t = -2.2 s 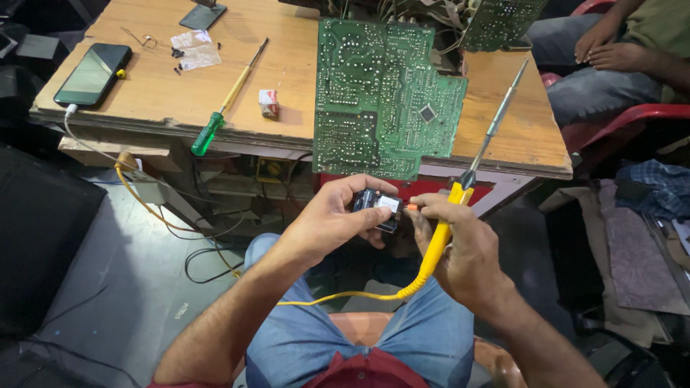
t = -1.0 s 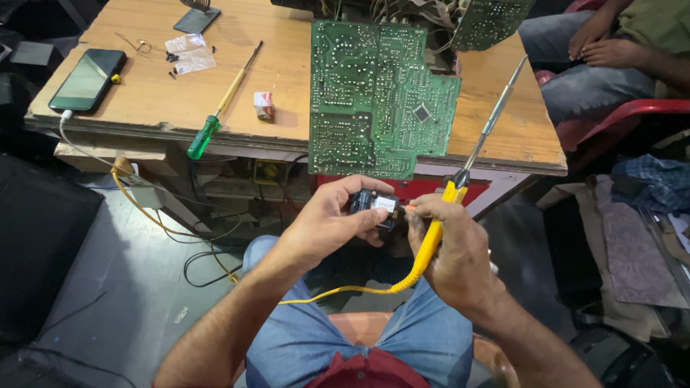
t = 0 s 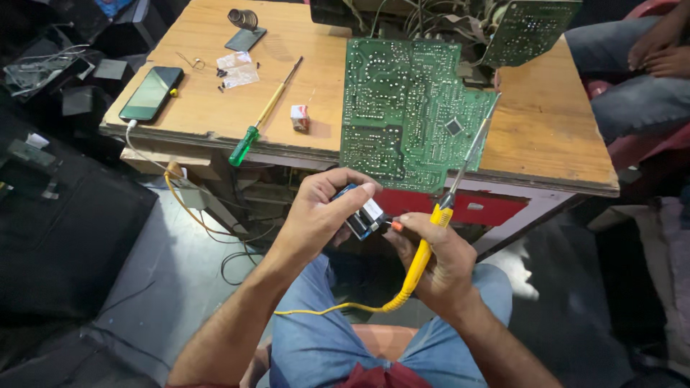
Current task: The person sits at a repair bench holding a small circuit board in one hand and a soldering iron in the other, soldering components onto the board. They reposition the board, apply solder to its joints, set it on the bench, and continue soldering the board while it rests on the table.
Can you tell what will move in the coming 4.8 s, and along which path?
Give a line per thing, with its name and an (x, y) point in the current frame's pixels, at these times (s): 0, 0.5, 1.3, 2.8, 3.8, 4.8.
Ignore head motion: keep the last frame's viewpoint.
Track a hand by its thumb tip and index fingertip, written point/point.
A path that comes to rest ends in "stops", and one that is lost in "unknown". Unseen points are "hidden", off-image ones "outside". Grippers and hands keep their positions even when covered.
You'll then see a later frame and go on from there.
yellow soldering iron: (440, 218) (438, 226) (431, 231) (438, 215) (424, 203) (423, 197)
small circuit board with black and blue components: (362, 213) (366, 218) (367, 217) (381, 207) (373, 199) (374, 197)
small orange capacitor: (397, 225) (400, 235) (393, 234) (409, 216) hidden hidden
left hand: (369, 188)/(377, 191) (380, 196)/(382, 198) (379, 186)/(378, 197) (381, 183)/(390, 181) (352, 170)/(375, 189) (352, 167)/(392, 175)
right hand: (393, 235)/(406, 218) (397, 242)/(409, 230) (396, 241)/(400, 229) (412, 223)/(410, 210) (399, 212)/(396, 209) (399, 214)/(396, 205)

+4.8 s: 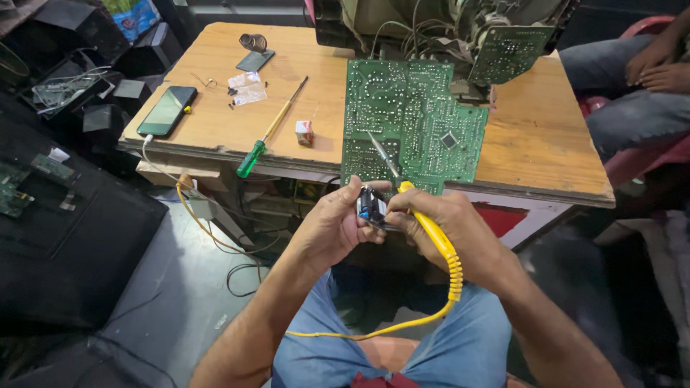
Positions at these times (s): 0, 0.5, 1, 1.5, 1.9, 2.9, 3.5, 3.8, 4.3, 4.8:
yellow soldering iron: (415, 205) (409, 205) (406, 193) (411, 183) (418, 185) (420, 188) (425, 178) (416, 190) (414, 194) (416, 197)
small circuit board with black and blue components: (371, 206) (365, 205) (360, 192) (366, 188) (372, 191) (377, 193) (375, 194) (373, 195) (374, 198) (377, 201)
small orange capacitor: hidden hidden hidden (383, 193) (390, 200) (392, 200) (396, 199) (389, 203) (389, 207) (389, 211)
left hand: (350, 177)/(388, 185) (347, 176)/(383, 181) (337, 165)/(375, 176) (337, 162)/(374, 177) (345, 165)/(381, 183) (354, 167)/(382, 186) (359, 168)/(381, 181) (358, 167)/(376, 179) (366, 179)/(378, 179) (367, 182)/(380, 183)
right hand: (392, 221)/(390, 212) (391, 221)/(386, 215) (385, 210)/(379, 196) (397, 202)/(385, 184) (404, 210)/(391, 195) (405, 209)/(391, 194) (415, 208)/(397, 180) (407, 216)/(394, 196) (408, 225)/(392, 202) (409, 226)/(392, 204)

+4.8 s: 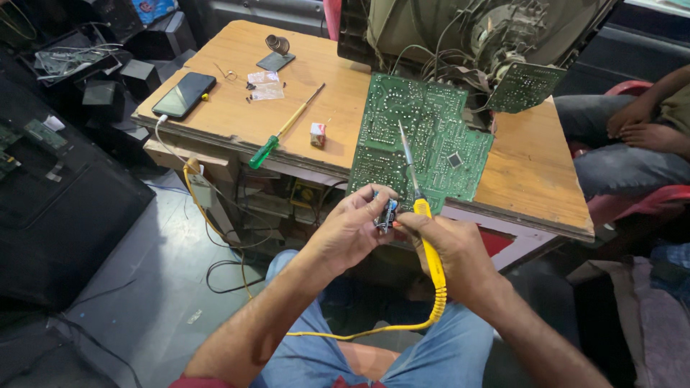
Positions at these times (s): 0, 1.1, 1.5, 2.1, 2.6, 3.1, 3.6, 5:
small circuit board with black and blue components: (385, 213) (383, 204) (382, 212) (378, 212) (377, 212) (381, 212) (369, 234) (369, 222)
small orange capacitor: (396, 224) (399, 204) (397, 215) (388, 216) (386, 216) (390, 218) (384, 222) (376, 209)
left hand: (378, 194)/(390, 196) (367, 191)/(380, 184) (362, 200)/(381, 192) (361, 199)/(380, 198) (362, 199)/(381, 199) (364, 196)/(386, 198) (363, 230)/(379, 211) (375, 229)/(377, 207)
right hand: (413, 241)/(400, 218) (405, 228)/(410, 201) (399, 234)/(404, 205) (390, 238)/(395, 209) (390, 236)/(394, 210) (394, 237)/(399, 211) (392, 243)/(392, 215) (388, 234)/(390, 210)

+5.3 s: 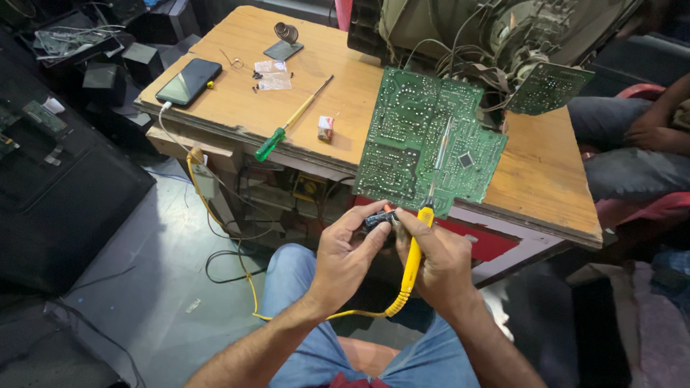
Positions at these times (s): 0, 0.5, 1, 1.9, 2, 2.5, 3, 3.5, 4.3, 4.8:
yellow soldering iron: (424, 221) (414, 220) (402, 221) (418, 207) (417, 208) (407, 213) (410, 212) (407, 211) (398, 225) (393, 228)
small circuit board with black and blue components: (378, 222) (375, 221) (364, 225) (372, 225) (369, 223) (374, 223) (380, 228) (376, 227) (362, 231) (358, 234)
small orange capacitor: (387, 208) (382, 208) (372, 218) (381, 223) (378, 221) (388, 225) (391, 222) (394, 220) (376, 232) (369, 234)
left hand: (387, 229)/(389, 205) (381, 228)/(385, 206) (370, 237)/(367, 210) (385, 237)/(377, 209) (383, 233)/(375, 208) (385, 237)/(381, 206) (387, 235)/(388, 215) (387, 236)/(388, 214) (373, 243)/(371, 223) (366, 245)/(368, 223)
right hand: (398, 234)/(401, 211) (394, 228)/(394, 212) (383, 235)/(387, 214) (404, 227)/(408, 208) (403, 228)/(407, 210) (394, 232)/(396, 219) (401, 230)/(402, 215) (397, 231)/(400, 217) (385, 246)/(386, 232) (377, 249)/(377, 234)

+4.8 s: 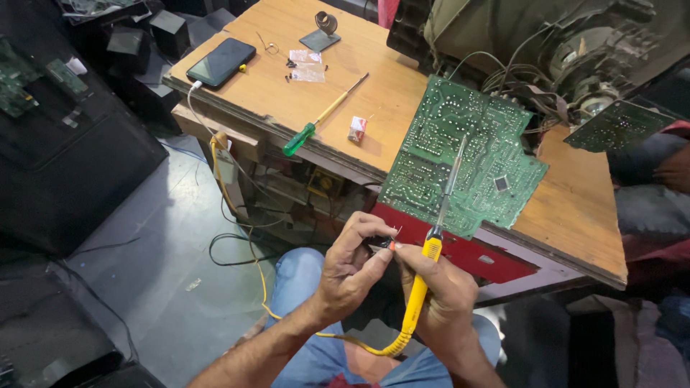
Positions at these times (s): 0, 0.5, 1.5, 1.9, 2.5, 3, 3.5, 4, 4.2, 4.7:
yellow soldering iron: (431, 251) (418, 229) outside (326, 21) (294, 27) stops
small circuit board with black and blue components: (379, 242) (356, 222) (254, 191) (285, 180) (297, 183) (288, 183) (313, 195) (300, 174) (313, 171) (330, 171)
left hand: (386, 255)/(392, 233) (354, 219)/(355, 205) (247, 191)/(246, 173) (285, 180)/(284, 158) (288, 177)/(298, 160) (266, 170)/(287, 159) (302, 174)/(313, 165) (295, 149)/(303, 145) (307, 148)/(316, 144) (326, 148)/(335, 147)
right hand: (398, 261)/(401, 247) (393, 239)/(395, 220) outside/(348, 20) (326, 28)/(331, 22) (330, 42)/(328, 32) (300, 164)/(294, 158) (325, 178)/(316, 166) (310, 157)/(303, 144) (319, 156)/(314, 144) (334, 158)/(330, 147)

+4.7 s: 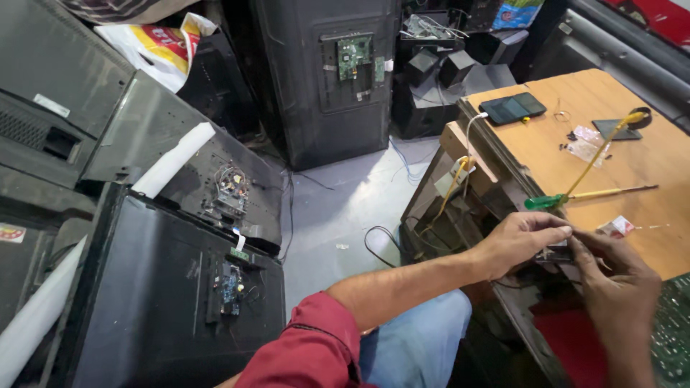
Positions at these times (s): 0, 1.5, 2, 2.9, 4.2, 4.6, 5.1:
small circuit board with black and blue components: (555, 251) (647, 376) (627, 377) outside outside outside outside
left hand: (565, 230)/(573, 235) (659, 359)/(682, 365) (633, 354)/(646, 359) (637, 366)/(651, 375) outside outside outside
right hand: (578, 244)/(578, 232) (679, 385)/outside outside outside outside outside outside

